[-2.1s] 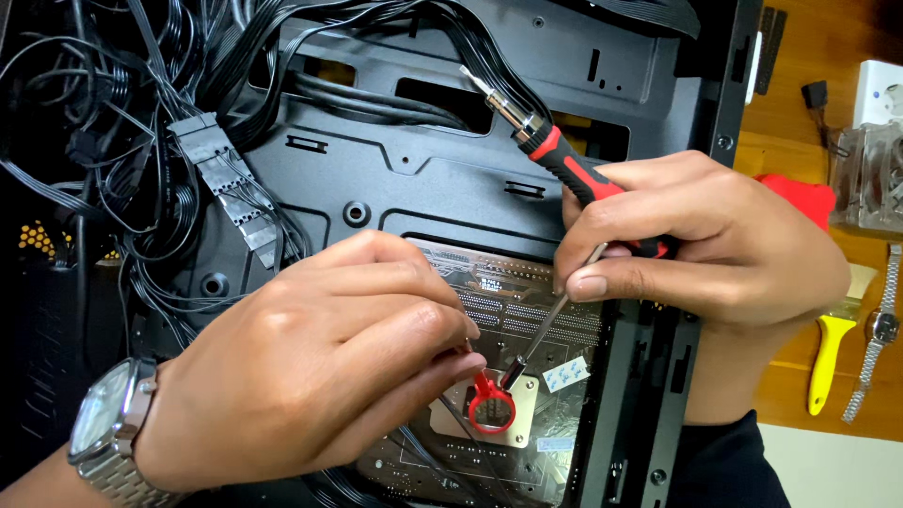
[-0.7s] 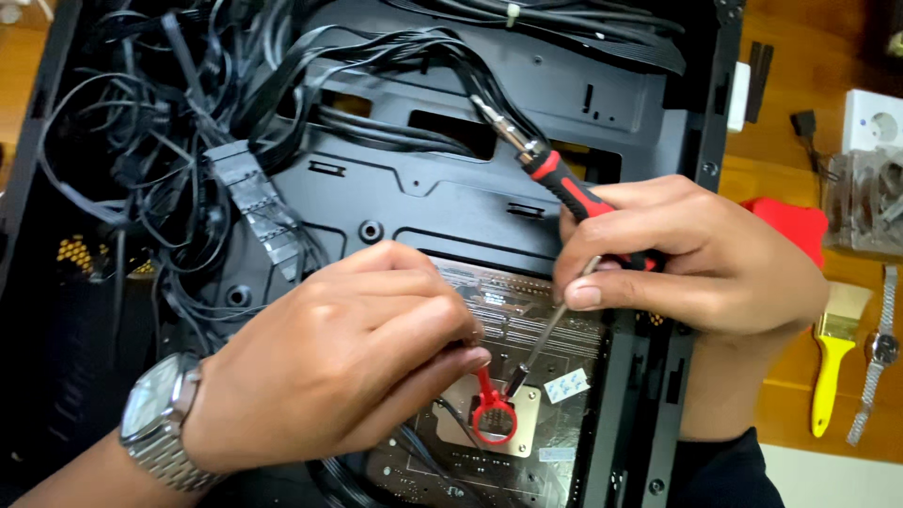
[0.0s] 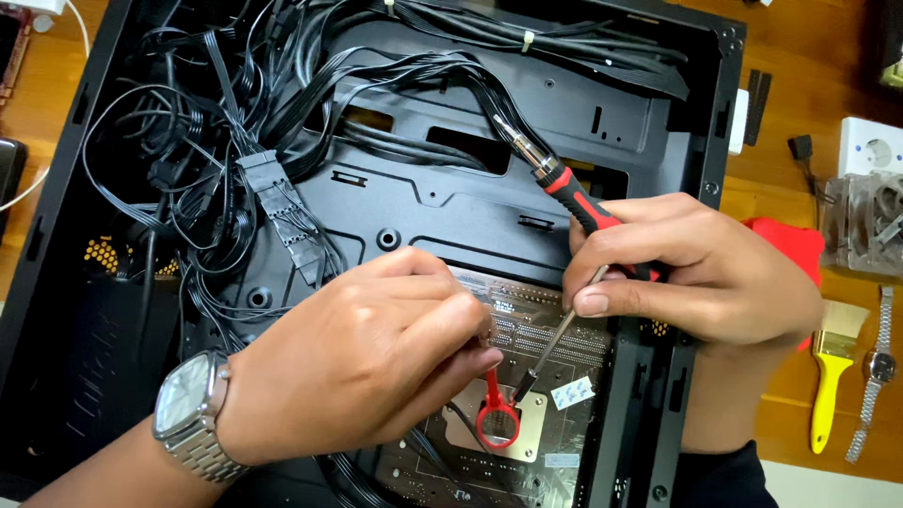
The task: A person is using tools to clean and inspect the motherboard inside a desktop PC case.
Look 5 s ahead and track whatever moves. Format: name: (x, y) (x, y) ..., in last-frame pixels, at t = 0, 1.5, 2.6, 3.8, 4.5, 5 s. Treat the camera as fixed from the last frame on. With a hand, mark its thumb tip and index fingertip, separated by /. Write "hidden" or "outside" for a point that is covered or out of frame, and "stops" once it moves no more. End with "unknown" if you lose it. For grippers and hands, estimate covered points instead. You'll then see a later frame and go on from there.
small red magnifying glass: (495, 412) (501, 436) (507, 422) (501, 414) (494, 408) (511, 393)
red and black screwdriver: (570, 193) (571, 204) (586, 195) (833, 396) (809, 396) (830, 397)
thin metal screwdriver extension rod: (559, 333) (555, 343) (570, 330) (651, 421) (631, 429) (646, 436)
left hand: (493, 349)/(460, 355) (493, 370)/(470, 356) (486, 360)/(463, 353) (466, 336)/(458, 330) (466, 341)/(477, 331) (449, 307)/(454, 308)
right hand: (580, 301)/(578, 312) (578, 310)/(575, 315) (592, 295)/(594, 306) (727, 427)/(700, 438) (701, 435)/(682, 448) (718, 444)/(690, 451)

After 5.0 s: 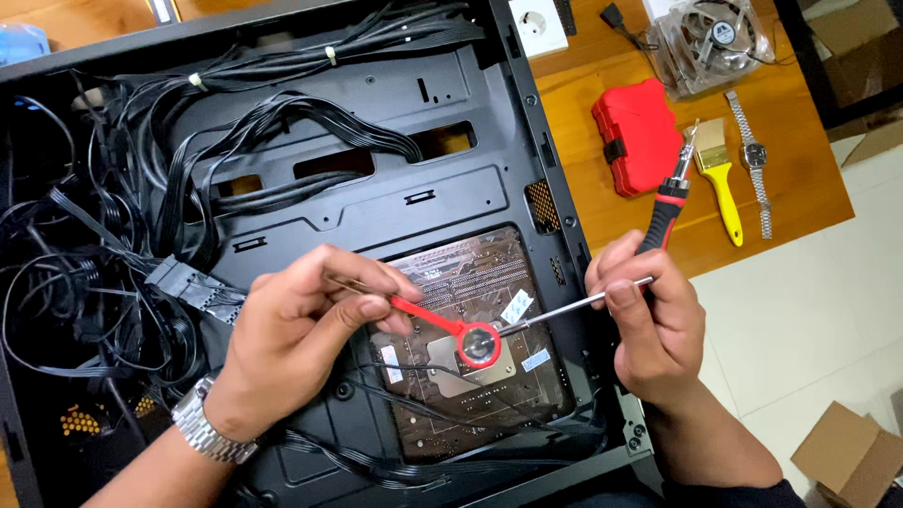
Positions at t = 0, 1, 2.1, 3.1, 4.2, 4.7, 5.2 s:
small red magnifying glass: (459, 332) (461, 348) (465, 342) (465, 344) (460, 342) (448, 318) (429, 288)
red and black screwdriver: (666, 209) (655, 218) (662, 217) (661, 218) (660, 217) (691, 198) (694, 199)
thin metal screwdriver extension rod: (573, 306) (568, 317) (573, 313) (572, 313) (572, 311) (580, 279) (566, 260)
left hand: (379, 297)/(383, 296) (413, 336)/(426, 348) (410, 335)/(422, 340) (402, 339)/(427, 337) (412, 334)/(424, 334) (394, 307)/(405, 298) (362, 272)/(379, 269)
right hand: (616, 283)/(607, 298) (608, 296)/(600, 307) (612, 290)/(605, 305) (610, 291)/(603, 306) (611, 291)/(605, 303) (632, 263)/(624, 277) (632, 259)/(608, 262)

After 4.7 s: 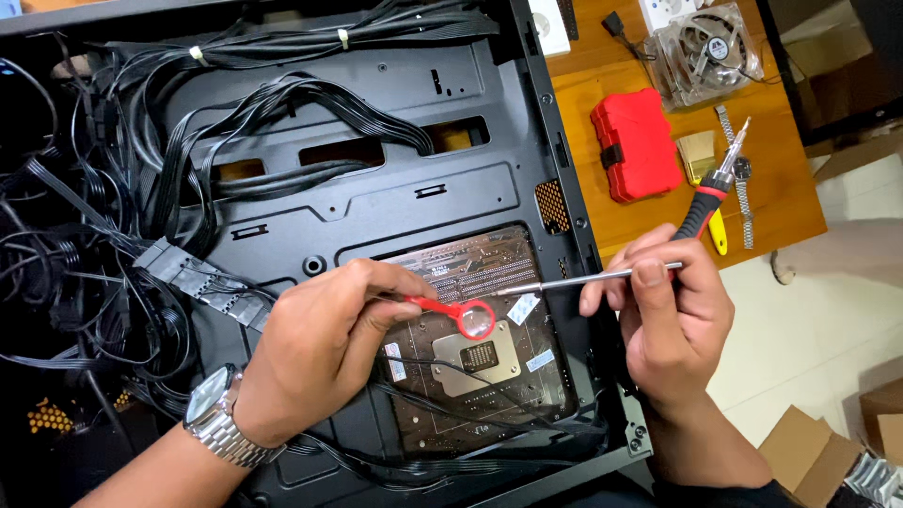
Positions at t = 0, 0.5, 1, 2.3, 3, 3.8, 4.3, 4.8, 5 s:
small red magnifying glass: (459, 313) (440, 283) (453, 300) (455, 305) (455, 307) (456, 310) stops
red and black screwdriver: (704, 202) (706, 203) (700, 203) (678, 197) (663, 200) (665, 197) (654, 197) stops
thin metal screwdriver extension rod: (590, 278) (575, 259) (584, 270) (569, 277) (562, 285) stops
left hand: (404, 301)/(414, 292) (373, 263)/(388, 261) (393, 288)/(426, 284) (393, 294)/(424, 303) (393, 298)/(426, 304) (392, 300)/(431, 301) (404, 304)/(432, 311) stops
right hand: (643, 264)/(633, 277) (643, 260)/(616, 262) (652, 258)/(624, 274) (624, 259)/(603, 273) (612, 262)/(589, 277) (617, 260)/(593, 275) (607, 265)/(586, 282) stops

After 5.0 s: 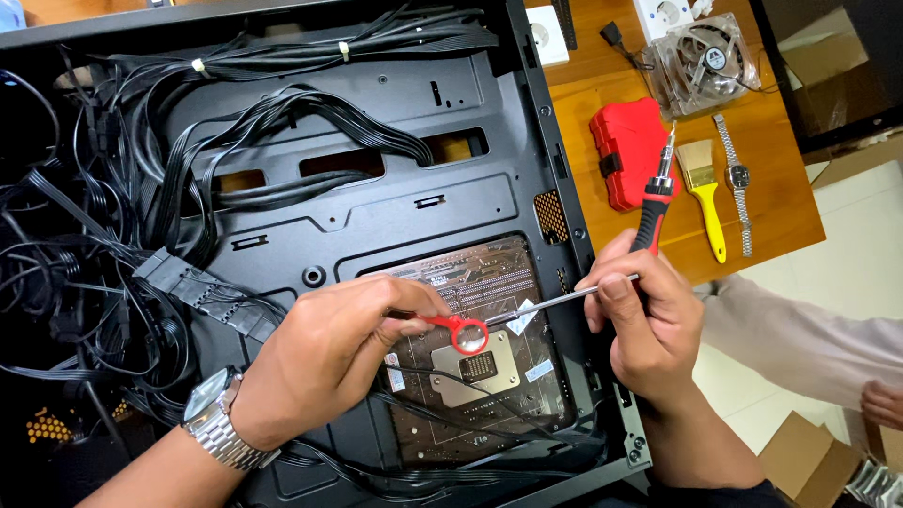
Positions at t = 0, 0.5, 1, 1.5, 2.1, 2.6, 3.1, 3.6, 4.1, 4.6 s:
red and black screwdriver: (655, 210) (655, 211) (662, 211) (659, 212) (653, 211) (652, 212) (653, 212) (659, 211) (657, 212) (673, 208)
left hand: (405, 314)/(430, 321) (400, 312)/(430, 314) (394, 311)/(427, 313) (393, 309)/(425, 313) (398, 313)/(425, 320) (402, 316)/(424, 319) (395, 312)/(422, 313) (393, 309)/(421, 315) (390, 304)/(419, 309) (401, 312)/(426, 312)
right hand: (608, 275)/(585, 290) (607, 275)/(585, 287) (613, 274)/(591, 286) (606, 273)/(583, 282) (606, 278)/(591, 299) (602, 278)/(585, 295) (599, 278)/(582, 293) (606, 272)/(584, 283) (606, 274)/(582, 285) (625, 268)/(608, 288)

